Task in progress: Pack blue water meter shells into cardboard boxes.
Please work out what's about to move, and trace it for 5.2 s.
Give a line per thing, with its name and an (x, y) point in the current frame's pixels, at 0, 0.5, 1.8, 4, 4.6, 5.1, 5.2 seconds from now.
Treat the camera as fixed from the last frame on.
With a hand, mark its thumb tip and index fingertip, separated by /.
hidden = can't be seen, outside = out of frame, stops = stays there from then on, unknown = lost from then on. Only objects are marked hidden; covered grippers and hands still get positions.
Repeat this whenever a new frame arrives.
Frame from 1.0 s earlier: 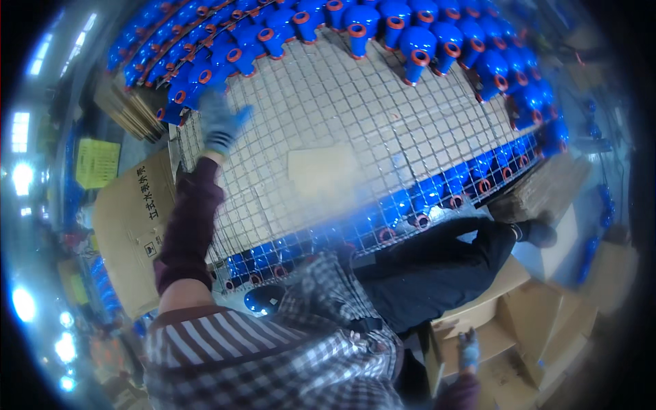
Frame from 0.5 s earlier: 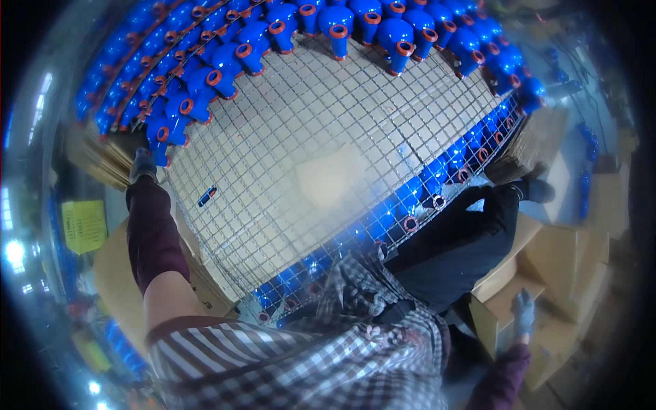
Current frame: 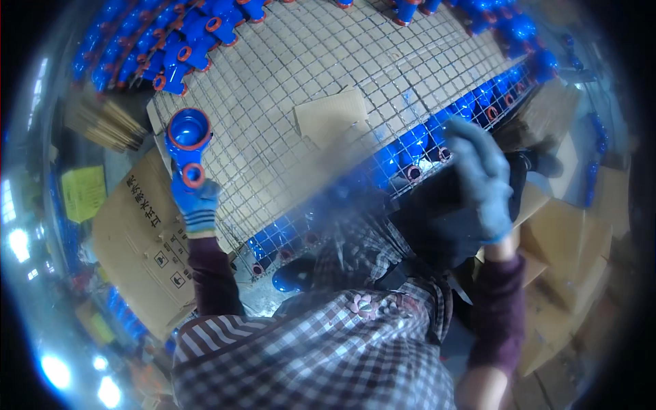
blue water meter shell with red rims: (189, 149) (429, 147) (455, 245) hidden (477, 255) stops
blue water meter shell with red rims: hidden hidden (328, 37) (432, 149) (497, 232) (473, 224) (489, 233)
small cardboard divider sheet: (332, 118) (332, 118) (332, 118) (332, 118) (332, 118) (401, 109) (490, 168)
left hand: (174, 170)/(188, 182) (278, 123)/(270, 115) (313, 41)/(308, 32) (439, 203)/(439, 186) (307, 104)/(296, 77) (395, 94)/(394, 81) (487, 154)/(488, 145)
right hand: (464, 148)/(458, 130) (460, 186)/(490, 157) (464, 235)/(466, 225) (514, 246)/(510, 221) (503, 246)/(520, 230) (481, 241)/(495, 222) (491, 246)/(514, 224)

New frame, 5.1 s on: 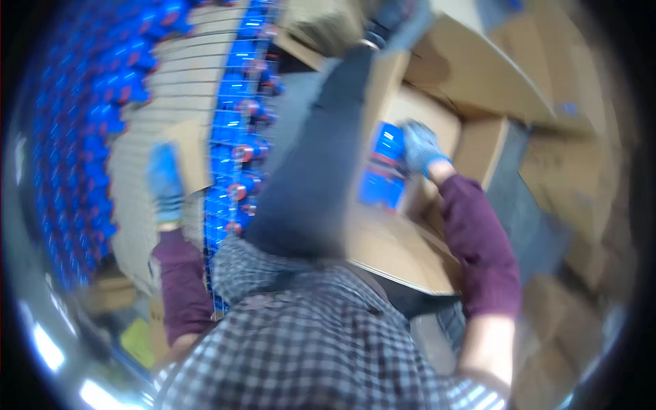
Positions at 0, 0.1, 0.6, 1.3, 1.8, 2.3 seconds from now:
blue water meter shell with red rims: (391, 146) (398, 146) (404, 152) stops
small cardboard divider sheet: (189, 156) (238, 135) hidden hidden hidden hidden
blue water meter shell with red rims: hidden hidden (131, 79) (176, 139) (426, 117) (374, 125)
left hand: (170, 158)/(168, 146) (225, 133)/(233, 116) (151, 68)/(124, 67) (150, 173)/(172, 159) (379, 142)/(379, 112) (348, 147)/(377, 162)
right hand: (402, 160)/(401, 127) (396, 166)/(403, 119) (444, 121)/(449, 110) (393, 125)/(395, 99) (477, 152)/(486, 114) (522, 143)/(518, 119)

